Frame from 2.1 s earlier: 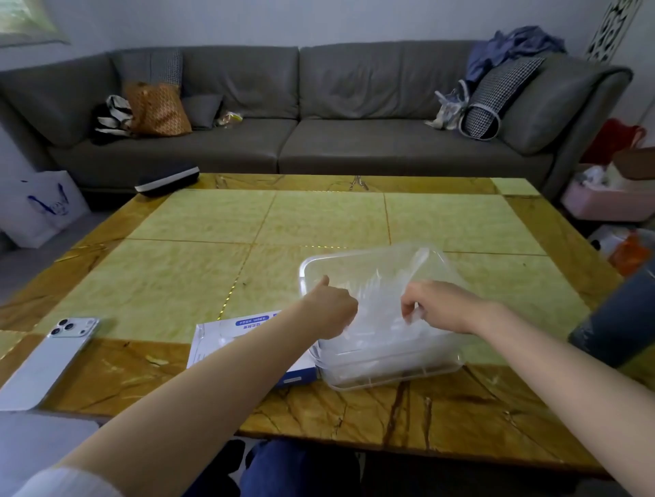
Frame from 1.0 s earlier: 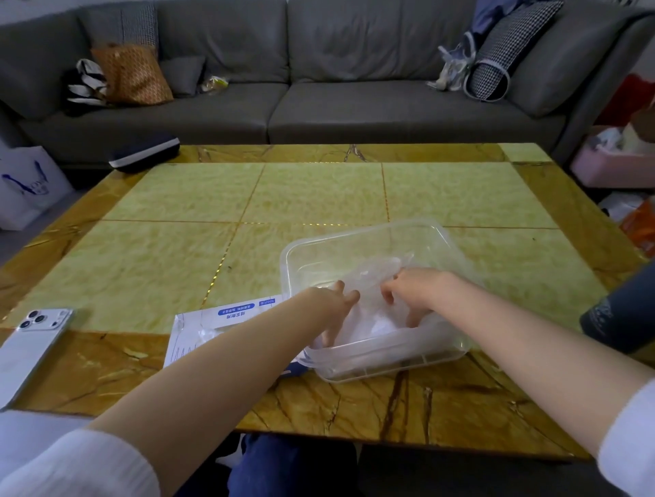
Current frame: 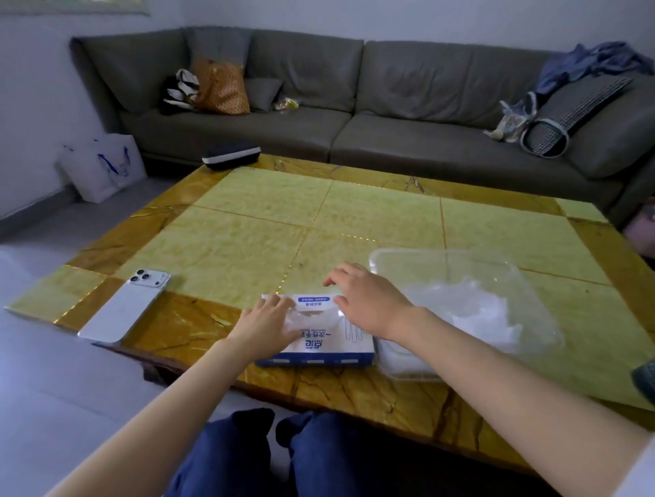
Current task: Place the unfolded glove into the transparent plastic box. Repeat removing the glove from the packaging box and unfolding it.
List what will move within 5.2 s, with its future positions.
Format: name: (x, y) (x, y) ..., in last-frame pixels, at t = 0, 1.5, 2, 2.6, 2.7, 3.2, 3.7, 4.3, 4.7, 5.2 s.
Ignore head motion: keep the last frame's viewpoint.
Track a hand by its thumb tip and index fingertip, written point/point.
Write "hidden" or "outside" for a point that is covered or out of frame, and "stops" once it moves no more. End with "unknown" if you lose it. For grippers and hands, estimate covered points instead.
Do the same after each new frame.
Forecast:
clear disposable plastic glove: hidden (304, 315) (320, 296) (330, 297) (330, 291) (336, 286) (339, 294) (364, 226) (382, 254) (407, 280)
left hand: (304, 326)/(297, 299) (303, 338)/(291, 300) (303, 337)/(294, 303) (331, 296)/(329, 293) (327, 302)/(328, 302) (305, 339)/(326, 318) (312, 332)/(340, 311) (336, 341)/(336, 317) (392, 296)/(369, 249) (382, 269)/(382, 273)
right hand: (337, 289)/(322, 277) (315, 293)/(323, 296) (354, 261)/(351, 271) (338, 272)/(336, 282) (345, 267)/(343, 279) (329, 284)/(345, 273) (353, 274)/(352, 282) (392, 184)/(392, 193) (396, 240)/(406, 222) (412, 250)/(426, 214)

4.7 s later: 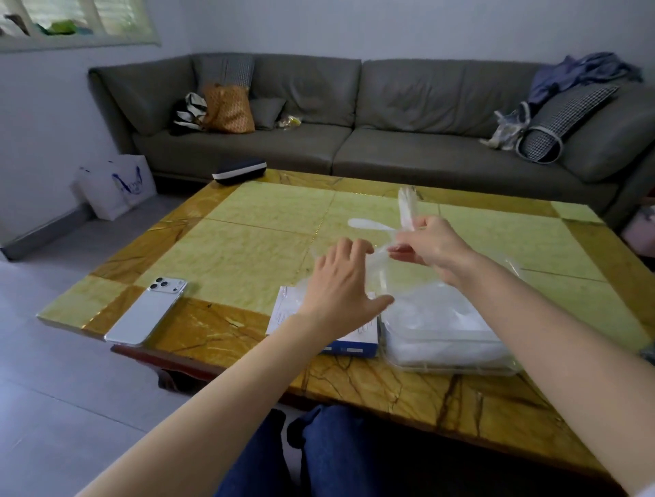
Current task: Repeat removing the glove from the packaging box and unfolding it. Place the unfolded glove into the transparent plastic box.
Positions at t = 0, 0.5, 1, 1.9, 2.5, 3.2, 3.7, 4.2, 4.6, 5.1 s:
clear disposable plastic glove: (382, 251) (405, 274) (409, 285) (452, 303) (432, 307) (438, 314) hidden hidden hidden hidden
clear disposable plastic glove: hidden hidden hidden hidden hidden hidden (319, 312) (332, 291) (359, 245) (360, 250)
left hand: (392, 289)/(370, 248) (382, 266)/(383, 271) (398, 243)/(404, 254) (407, 308)/(408, 316) (393, 318)/(388, 322) (395, 263)/(403, 255) (307, 331)/(312, 299) (310, 330)/(310, 295) (310, 327)/(313, 294) (371, 261)/(354, 225)
right hand: (394, 240)/(403, 224) (408, 248)/(420, 216) (424, 264)/(432, 275) (462, 321)/(477, 329) (467, 328)/(439, 307) (417, 268)/(408, 255) (343, 327)/(333, 299) (360, 264)/(357, 276) (382, 223)/(388, 238) (366, 250)/(365, 256)

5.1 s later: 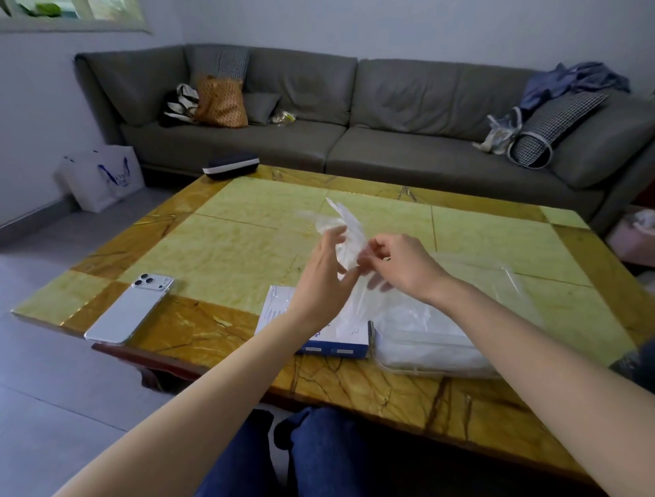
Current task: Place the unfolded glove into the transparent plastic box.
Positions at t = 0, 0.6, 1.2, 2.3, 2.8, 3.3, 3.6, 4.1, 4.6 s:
clear disposable plastic glove: (353, 251) (351, 270) (344, 262) (366, 275) (371, 280) (387, 269) (387, 275) (412, 275) (463, 246)
clear disposable plastic glove: hidden hidden hidden (308, 290) (310, 290) (345, 286) stops
left hand: (364, 263)/(348, 225) (348, 270)/(342, 272) (339, 272)/(339, 274) (326, 316)/(326, 313) (317, 331)/(326, 309) (397, 296)/(389, 248) (385, 250)/(388, 245) (386, 238)/(387, 234) (413, 248)/(420, 253)
right hand: (360, 251)/(359, 257) (353, 259)/(353, 264) (357, 260)/(355, 268) (389, 257)/(390, 251) (396, 261)/(399, 252) (411, 254)/(417, 245) (432, 278)/(424, 234) (434, 252)/(432, 250) (504, 260)/(488, 265)

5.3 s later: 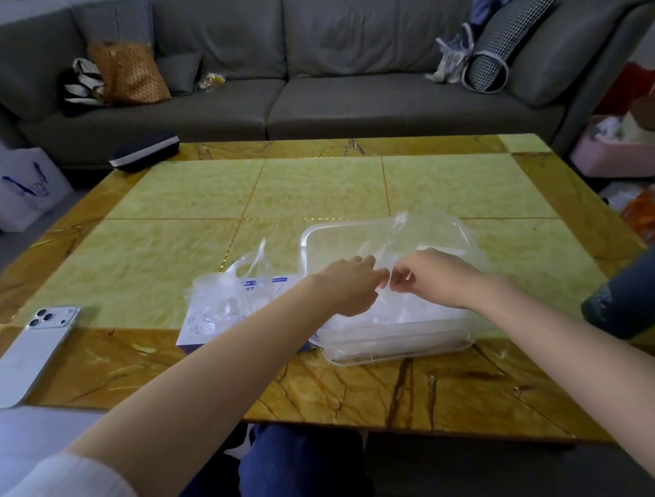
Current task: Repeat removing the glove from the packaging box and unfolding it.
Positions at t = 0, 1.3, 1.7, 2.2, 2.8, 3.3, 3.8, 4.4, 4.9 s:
clear disposable plastic glove: (391, 275) (384, 287) (381, 287) hidden hidden hidden hidden hidden hidden
clear disposable plastic glove: (231, 293) (231, 293) (231, 293) (218, 306) (203, 285) (217, 276) (204, 272) (291, 248) (329, 263)
left hand: (377, 286)/(385, 276) (361, 307)/(364, 277) (240, 279)/(238, 251) (231, 330)/(214, 295) (225, 328)/(213, 297) (226, 246)/(237, 252) (228, 251)/(241, 255) (239, 239)/(235, 222) (338, 215)/(337, 208)
right hand: (390, 283)/(386, 286) (413, 274)/(386, 270) (292, 263)/(264, 245) (260, 328)/(247, 303) (264, 242)/(269, 259) (259, 254)/(271, 264) (258, 242)/(286, 216) (318, 214)/(338, 219) (357, 277)/(357, 256)

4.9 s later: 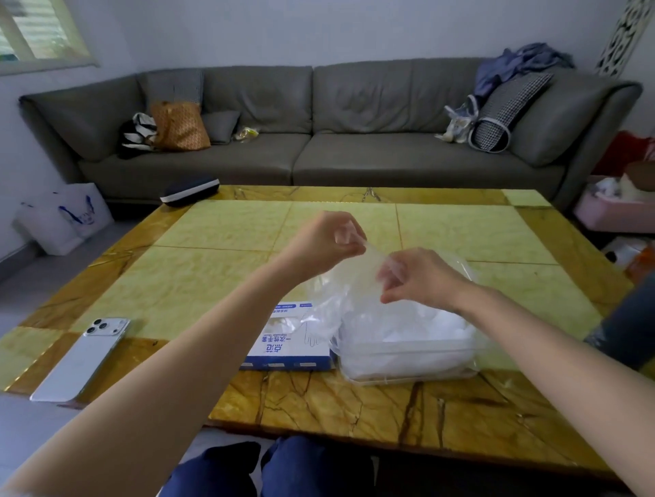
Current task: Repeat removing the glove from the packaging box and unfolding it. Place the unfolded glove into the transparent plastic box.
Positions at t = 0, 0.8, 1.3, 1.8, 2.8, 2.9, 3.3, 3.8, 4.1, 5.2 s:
clear disposable plastic glove: (358, 282) (396, 290) (389, 312) (395, 316) (401, 314) hidden hidden hidden hidden hidden
white and blue glove packaging box: (281, 334) (281, 334) (281, 334) (281, 334) (277, 336) (274, 341) (278, 361) stops
left hand: (364, 248)/(364, 242) (359, 297)/(366, 304) (381, 304)/(383, 291) (355, 342)/(376, 318) (259, 344)/(264, 327) (258, 350)/(262, 332) (268, 373)/(255, 330) (266, 374)/(253, 335) stops
right hand: (377, 299)/(377, 282) (440, 304)/(415, 300) (401, 300)/(390, 293) (429, 338)/(399, 311) (273, 344)/(270, 325) (278, 343)/(273, 329) (269, 355)/(275, 355) (290, 337)/(291, 345) (269, 353)/(273, 354) (265, 352)/(264, 348)

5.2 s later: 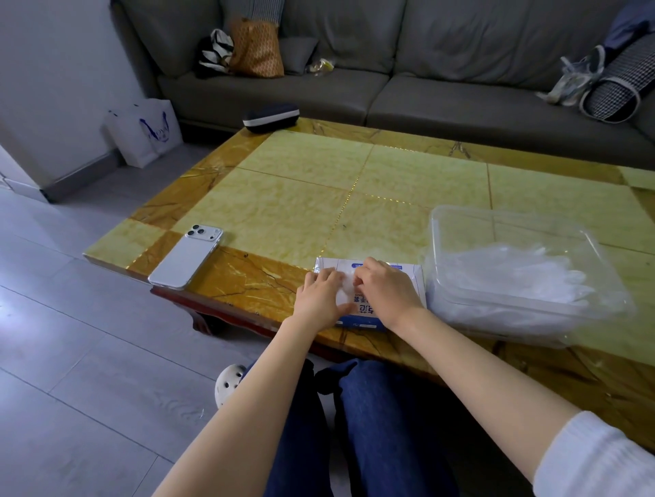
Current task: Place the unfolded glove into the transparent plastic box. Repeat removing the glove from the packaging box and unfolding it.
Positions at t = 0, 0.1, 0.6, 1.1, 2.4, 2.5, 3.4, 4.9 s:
clear disposable plastic glove: (348, 284) (348, 284) (348, 287) (349, 285) (417, 208) (425, 222) (447, 250) (499, 261)
left hand: (357, 301)/(342, 269) (356, 301)/(342, 268) (357, 301)/(343, 268) (356, 302)/(343, 269) (345, 278)/(346, 254) (354, 253)/(359, 238) (458, 219)/(459, 236) (477, 267)/(486, 265)
right hand: (357, 281)/(355, 278) (360, 282)/(356, 281) (356, 282)/(347, 276) (362, 283)/(351, 272) (455, 160)/(459, 167) (457, 168)/(462, 174) (459, 254)/(466, 205) (506, 272)/(492, 269)

